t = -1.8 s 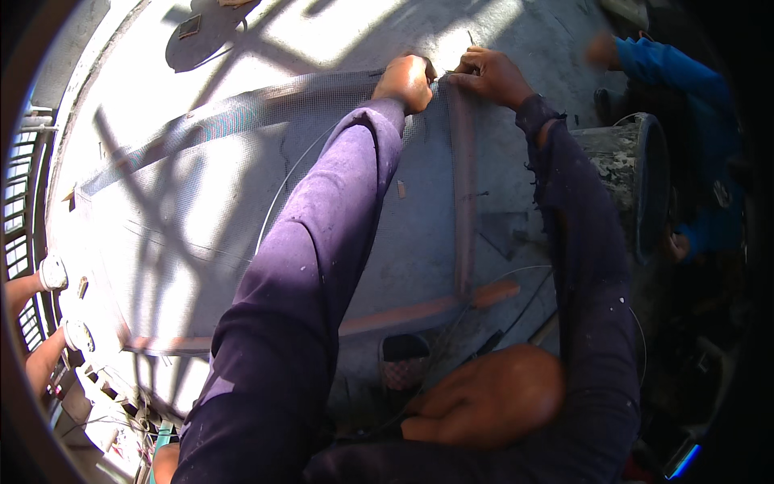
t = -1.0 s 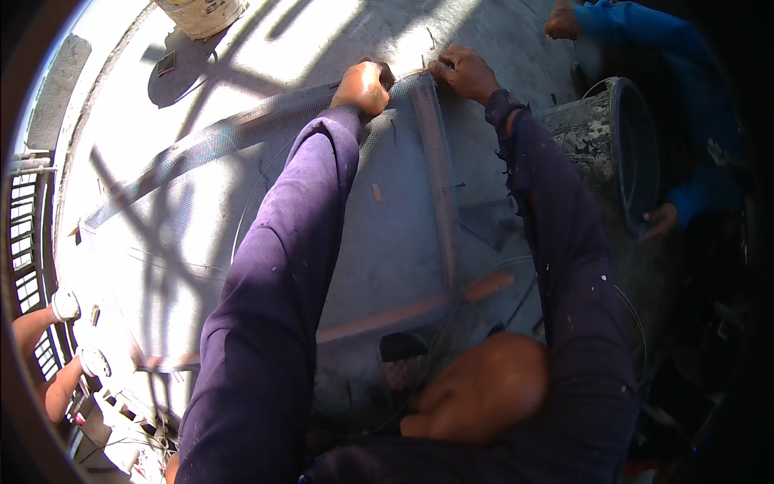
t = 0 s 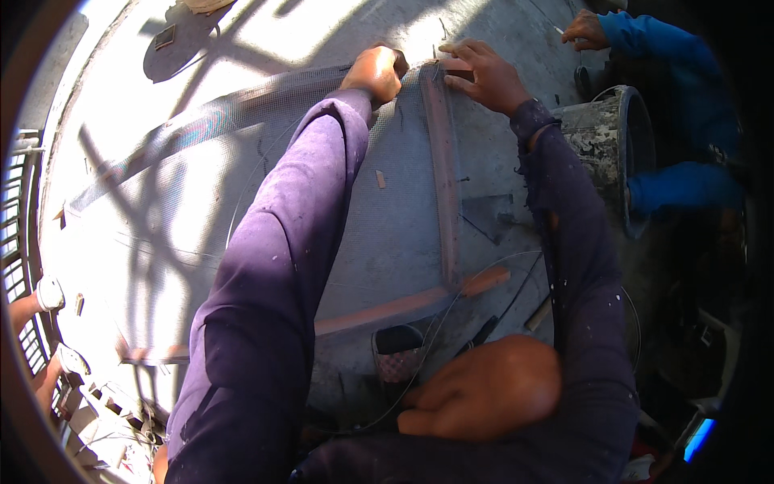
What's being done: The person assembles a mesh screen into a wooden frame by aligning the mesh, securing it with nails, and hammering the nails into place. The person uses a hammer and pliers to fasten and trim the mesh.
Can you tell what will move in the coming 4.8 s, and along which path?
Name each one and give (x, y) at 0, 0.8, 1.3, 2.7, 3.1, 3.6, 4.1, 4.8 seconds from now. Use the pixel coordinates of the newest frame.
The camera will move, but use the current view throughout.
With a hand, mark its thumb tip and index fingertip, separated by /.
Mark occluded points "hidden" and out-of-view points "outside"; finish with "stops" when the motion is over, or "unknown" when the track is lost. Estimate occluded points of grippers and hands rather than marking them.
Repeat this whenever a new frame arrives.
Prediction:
claw hammer with wooden handle: (539, 313) (539, 313) (539, 313) (539, 313) (539, 313) (539, 313) (560, 291) (549, 237)
long thin metal wire: (239, 203) (239, 196) (229, 227) (434, 327) (431, 313) (421, 318) (422, 343) (425, 343)
left hand: (388, 76)/(403, 69) (388, 70)/(401, 69) (388, 73)/(403, 67) (376, 72)/(387, 70) (368, 71)/(379, 67) (363, 67)/(374, 60) (373, 76)/(381, 70) (377, 77)/(389, 75)
right hand: (448, 70)/(448, 54) (423, 57)/(428, 52) (429, 53)/(424, 52) (423, 67)/(432, 63) (410, 61)/(423, 64) (547, 241)/(549, 252) (538, 283)/(536, 290) (530, 244)/(538, 228)

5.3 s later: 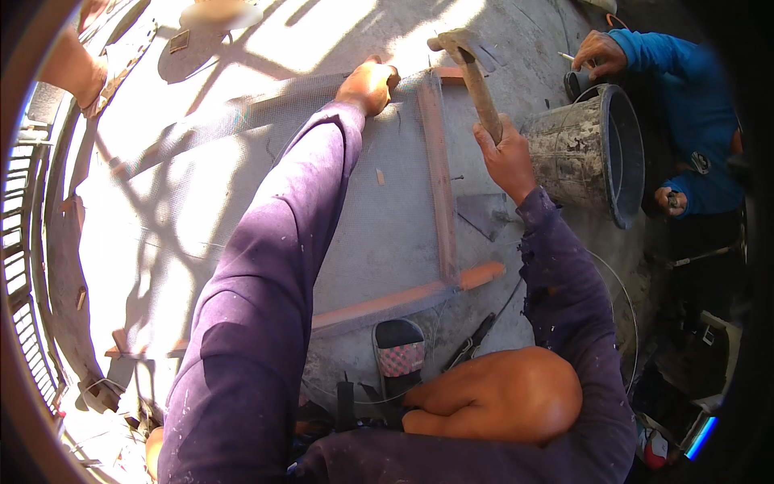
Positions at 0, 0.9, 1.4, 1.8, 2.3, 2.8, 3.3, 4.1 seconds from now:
claw hammer with wooden handle: (481, 97) (474, 95) (495, 94) (489, 111) (509, 104) (528, 146) hidden (559, 344)
long thin metal wire: (375, 402) (629, 235) (625, 228) (614, 234) (609, 231) (589, 229) (285, 150) (262, 200)
left hand: (378, 89)/(392, 82) (380, 87)/(392, 81) (377, 89)/(391, 85) (376, 93)/(390, 86) (374, 95)/(385, 86) (354, 96)/(374, 85) (262, 216)/(271, 201) (245, 276)/(258, 267)
right hand: (475, 124)/(487, 131) (488, 114)/(507, 113) (488, 115)/(500, 132) (467, 125)/(480, 143) (482, 117)/(488, 133) (484, 154)/(482, 173) (640, 352)/(612, 343) (571, 331)/(569, 332)

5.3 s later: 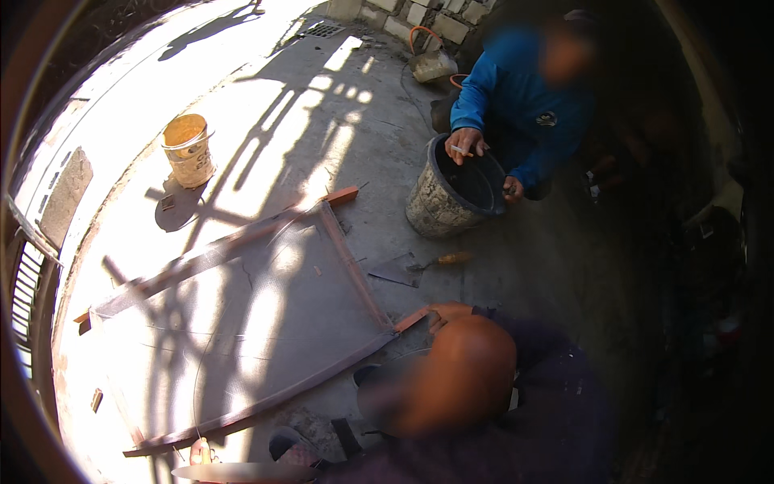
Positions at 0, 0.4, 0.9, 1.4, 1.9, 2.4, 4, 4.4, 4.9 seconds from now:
wooden frame with mesh screen: (242, 327) (242, 327) (242, 327) (192, 304) (239, 258) (250, 250) (292, 228) stops
long thin metal wire: (203, 375) (179, 389) (175, 349) (180, 340) (219, 295) (250, 314) (335, 273) (328, 297) (323, 305)
left hand: (257, 470)/(255, 465) outside (202, 411)/(208, 407) (191, 428)/(198, 414) (211, 405)/(217, 404) (255, 394)/(263, 392) (319, 355)/(313, 349) (321, 351)/(318, 338) (322, 349)/(319, 336)
right hand: (432, 306)/(433, 321) (407, 288)/(401, 301) (265, 304)/(250, 292) (213, 385)/(200, 372) (286, 299)/(272, 296) (289, 297)/(284, 283) (342, 307)/(339, 308) (332, 320)/(333, 319) (326, 332)/(329, 327)

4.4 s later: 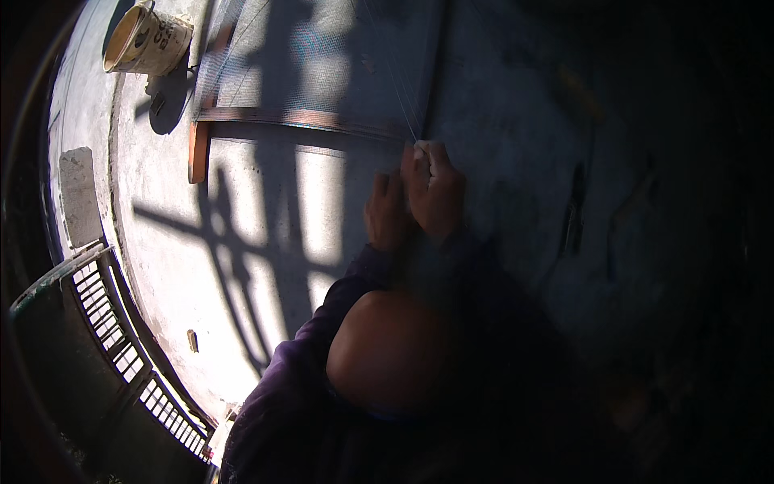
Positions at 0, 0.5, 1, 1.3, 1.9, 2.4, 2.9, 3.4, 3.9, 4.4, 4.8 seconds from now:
wooden frame with mesh screen: (327, 36) (328, 32) (345, 9) stops
dark metal pliers: (573, 212) (573, 212) (573, 212) (573, 212) (573, 212) (573, 212) (573, 212) (587, 198) (441, 274) (438, 250) (434, 235)
long thin metal wire: (405, 115) (401, 126) (360, 7) outside (361, 9) (360, 9) outside outside hidden hidden hidden
left hand: (412, 192)/(404, 173) (412, 190)/(404, 171) (407, 179)/(403, 149) (407, 182)/(412, 148) (424, 190)/(422, 164) (419, 165)/(397, 157) (417, 158)/(392, 145) (430, 160)/(404, 150) (424, 156)/(402, 146) stops
right hand: (420, 150)/(420, 147) (413, 166)/(417, 157) (417, 171)/(415, 159) (418, 169)/(415, 156) (423, 177)/(423, 173) (435, 193)/(440, 191) (476, 219)/(491, 201) (570, 210)/(584, 213) (430, 299)/(431, 295) (421, 257)/(422, 247) (415, 240)/(417, 233)

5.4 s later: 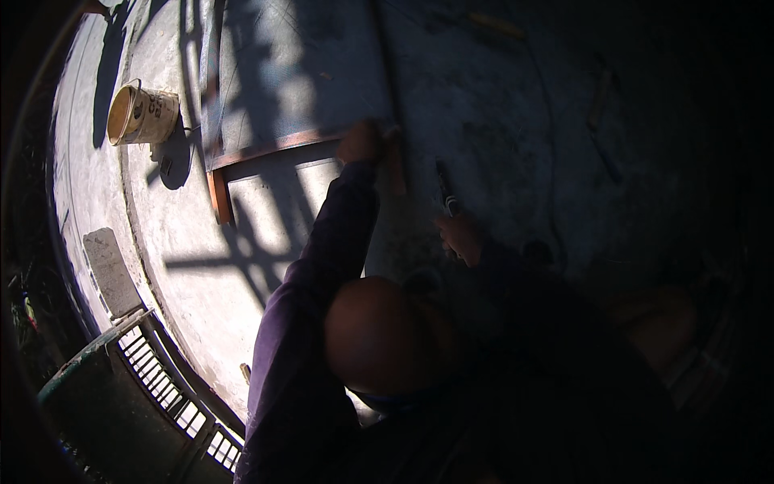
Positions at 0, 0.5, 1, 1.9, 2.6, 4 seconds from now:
dark metal pliers: (450, 206) (472, 240) stops
left hand: (398, 129)/(378, 131) (403, 127)/(382, 128) (405, 129)/(382, 130) (400, 130)/(379, 123) (406, 130)/(393, 119) (421, 159)/(399, 150)
right hand: (436, 222)/(440, 228) (426, 150)/(435, 129) (415, 139)/(416, 132) (434, 124)/(424, 121) (392, 95)/(387, 96) (441, 123)/(437, 126)

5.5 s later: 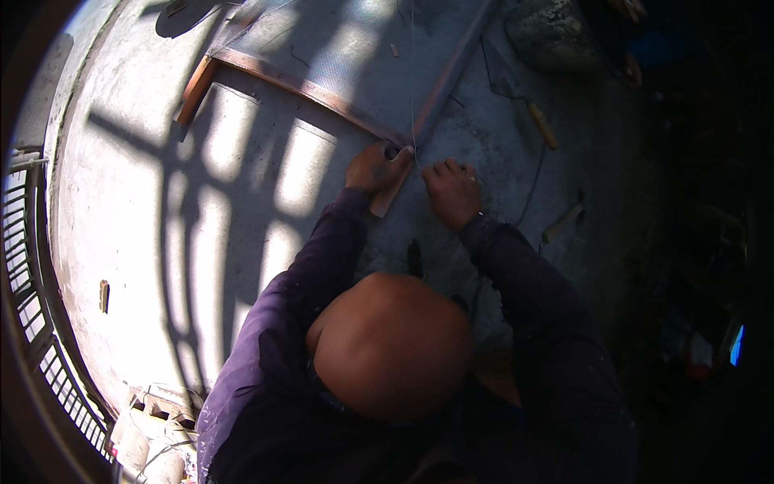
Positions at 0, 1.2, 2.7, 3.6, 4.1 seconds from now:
long thin metal wire: (414, 121) (401, 116) (409, 126) (412, 165) hidden
left hand: (410, 151)/(392, 154) (395, 150)/(381, 157) (414, 159)/(398, 163) (403, 150)/(409, 140) (397, 158)/(403, 148)
right hand: (432, 184)/(425, 177) (407, 176)/(411, 152) (437, 194)/(441, 191) (412, 174)/(422, 161) (402, 176)/(406, 173)

